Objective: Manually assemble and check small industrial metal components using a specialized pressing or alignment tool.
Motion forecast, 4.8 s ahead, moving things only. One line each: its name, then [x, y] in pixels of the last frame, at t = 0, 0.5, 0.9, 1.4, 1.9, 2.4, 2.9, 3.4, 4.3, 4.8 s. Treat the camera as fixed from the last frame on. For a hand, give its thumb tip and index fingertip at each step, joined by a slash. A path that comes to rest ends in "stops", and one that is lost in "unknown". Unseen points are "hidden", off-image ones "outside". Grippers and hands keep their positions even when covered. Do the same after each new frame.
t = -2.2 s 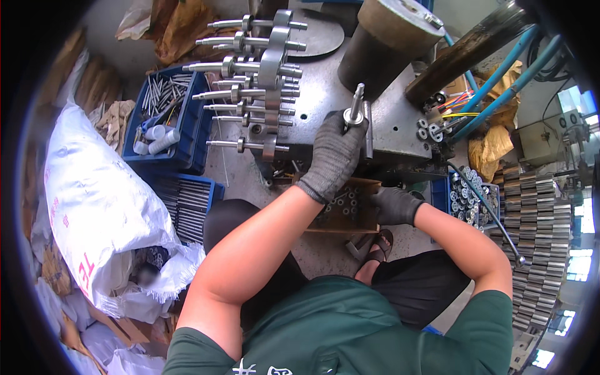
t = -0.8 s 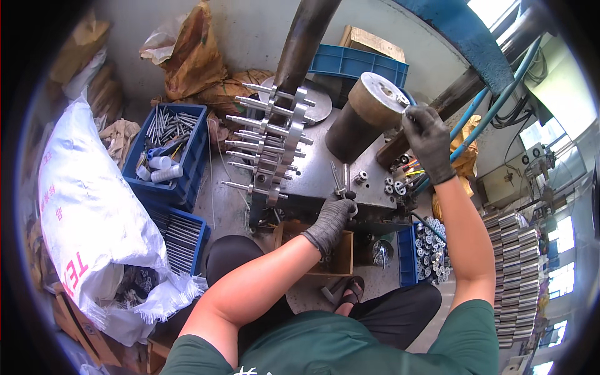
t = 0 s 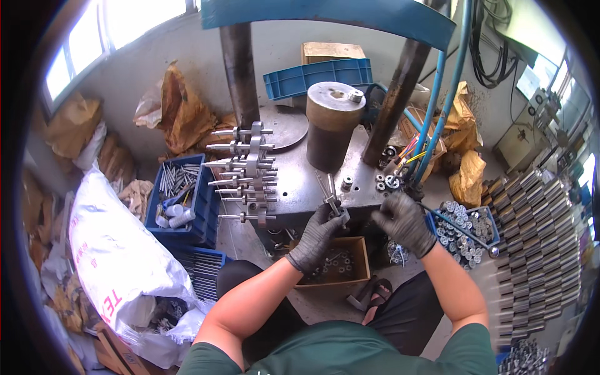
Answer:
steel shaft with counterweight disc: [334, 206] [346, 119] [346, 76] [348, 75] [349, 75] [353, 75] [356, 75] [355, 75] stops
teal press lever with ball knob: [459, 230] [459, 230] [459, 230] [459, 230] [459, 230] [453, 225] [446, 238] [445, 236] [460, 203] [446, 228]
left hand: [343, 218]/[341, 205] [363, 137]/[352, 116] [354, 79]/[349, 69] [358, 82]/[351, 68] [362, 82]/[352, 68] [365, 82]/[355, 69] [367, 84]/[359, 74] [367, 84]/[357, 73] [364, 82]/[356, 76] [362, 81]/[354, 76]
right hand: [377, 213]/[384, 210] [354, 260]/[355, 258] [353, 266]/[345, 258] [371, 284]/[366, 277] [442, 262]/[439, 243] [468, 254]/[462, 242] [456, 280]/[452, 273] [461, 276]/[455, 269] [494, 174]/[494, 162] [466, 255]/[462, 246]

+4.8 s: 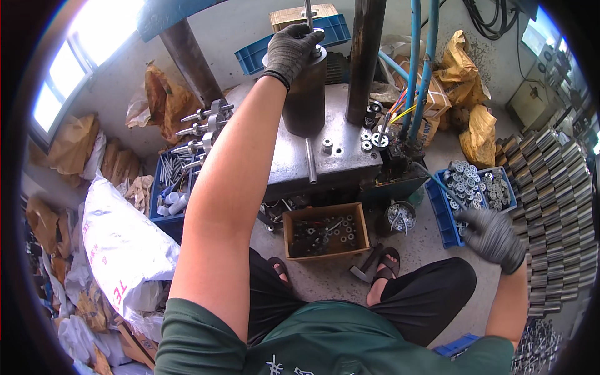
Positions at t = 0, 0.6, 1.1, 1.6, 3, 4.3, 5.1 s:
steel shaft with counterweight disc: [311, 31] [314, 31] [318, 31] [296, 31] [365, 241] [347, 234] [354, 238]
teal press lever with ball knob: [447, 191] [448, 197] [455, 186] [449, 129] [468, 192] stops
left hand: [324, 35]/[316, 33] [327, 36]/[318, 34] [323, 34]/[318, 32] [299, 37]/[299, 30] [352, 241]/[358, 219] [352, 230]/[350, 218] [348, 245]/[360, 229]
right hand: [469, 225]/[464, 214] [466, 240]/[461, 229] [484, 196]/[485, 181] [472, 72]/[472, 74] [367, 221]/[349, 231] [368, 223]/[347, 223] [357, 248]/[363, 216]

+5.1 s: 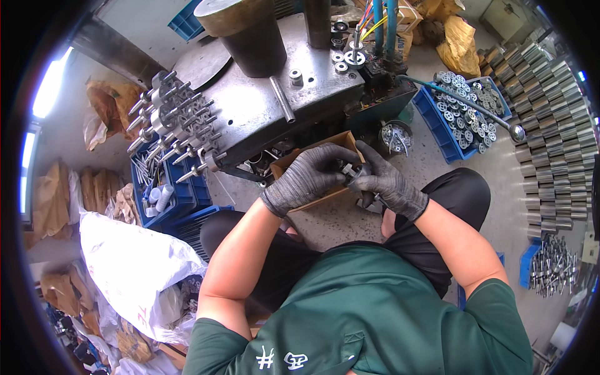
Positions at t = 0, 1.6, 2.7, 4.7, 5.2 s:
steel shaft with counterweight disc: [356, 176] [357, 73] [363, 77] stops
steel shaft with counterweight disc: hidden hidden [237, 136] [280, 114] outside
left hand: [348, 182]/[356, 160] [318, 159]/[317, 143] [244, 121]/[231, 111] [288, 112]/[285, 100] outside
right hand: [359, 183]/[356, 145] [359, 84]/[351, 62] [371, 132]/[360, 117] [279, 8]/outside [345, 167]/[343, 157]

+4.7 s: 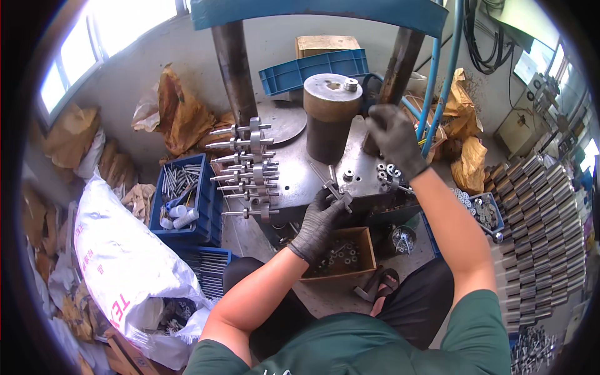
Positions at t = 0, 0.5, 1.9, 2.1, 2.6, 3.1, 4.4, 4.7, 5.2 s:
steel shaft with counterweight disc: [338, 197] [349, 85] [355, 64] stops
teal press lever with ball knob: [473, 220] [473, 220] [455, 211] [451, 221] [450, 229] [461, 204] [450, 225] [451, 224] [456, 210]
left hand: [348, 199]/[343, 188] [361, 103]/[350, 80] [362, 69]/[354, 54] [362, 70]/[355, 56] [362, 69]/[353, 55] [364, 70]/[356, 60] stops
right hand: [371, 118]/[374, 109] [370, 252]/[369, 245] [474, 240]/[470, 225] [466, 260]/[461, 252] [459, 270]/[460, 268] [489, 198]/[490, 187] [466, 262]/[462, 255] [466, 262]/[462, 256] [483, 221]/[481, 212]

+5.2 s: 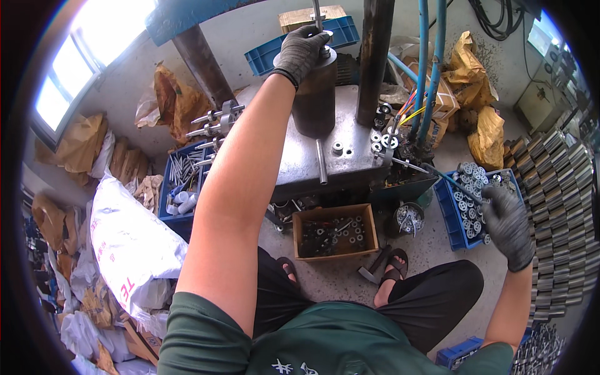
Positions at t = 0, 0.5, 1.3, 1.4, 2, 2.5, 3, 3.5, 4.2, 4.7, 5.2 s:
steel shaft with counterweight disc: [320, 33] [321, 30] [362, 236] [366, 250] [346, 224] [348, 233] [451, 234] [451, 327] outside hidden hidden
teal press lever with ball knob: [459, 186] [469, 133] [471, 192] stops
left hand: [330, 34]/[326, 30] [333, 38]/[329, 32] [356, 232]/[368, 217] [358, 245]/[374, 228] [349, 231]/[352, 206] [346, 237]/[345, 210] [323, 198]/[328, 185] [316, 232]/[322, 219] [324, 226]/[327, 214] [264, 186]/[266, 184] [215, 164]/[221, 161]
right hand: [487, 200]/[485, 188] [482, 70]/[485, 66] [396, 229]/[393, 208] [391, 213]/[367, 214] [381, 215]/[365, 210] [363, 218]/[347, 215] [461, 242]/[438, 225] [467, 317]/[461, 315] [449, 365]/[446, 368] [489, 268]/[488, 262] [383, 224]/[380, 214]

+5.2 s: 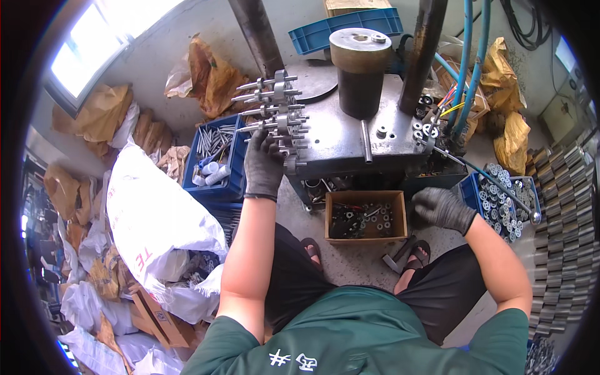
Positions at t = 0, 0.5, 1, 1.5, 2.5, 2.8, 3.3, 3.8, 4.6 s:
steel shaft with counterweight disc: [274, 124] [286, 129] [369, 175] [369, 173] [380, 172] [378, 173] [362, 72] [364, 20] [368, 19]
small steel ring: [382, 129] [382, 129] [382, 129] [396, 112] [381, 35] [376, 36] [376, 36] hidden hidden
left hand: [255, 133]/[261, 132] [297, 129]/[293, 125] [372, 165]/[367, 160] [374, 167]/[371, 166] [377, 176]/[383, 168] [381, 176]/[382, 165] [379, 88]/[366, 65] [374, 26]/[368, 11] [381, 24]/[369, 8]
right hand: [420, 209]/[416, 199] [415, 221]/[411, 213] [388, 149]/[388, 138] [391, 115]/[396, 111] [385, 38]/[390, 31] [413, 139]/[416, 133] [401, 197]/[404, 192] [386, 218]/[382, 212] [459, 224]/[458, 200]

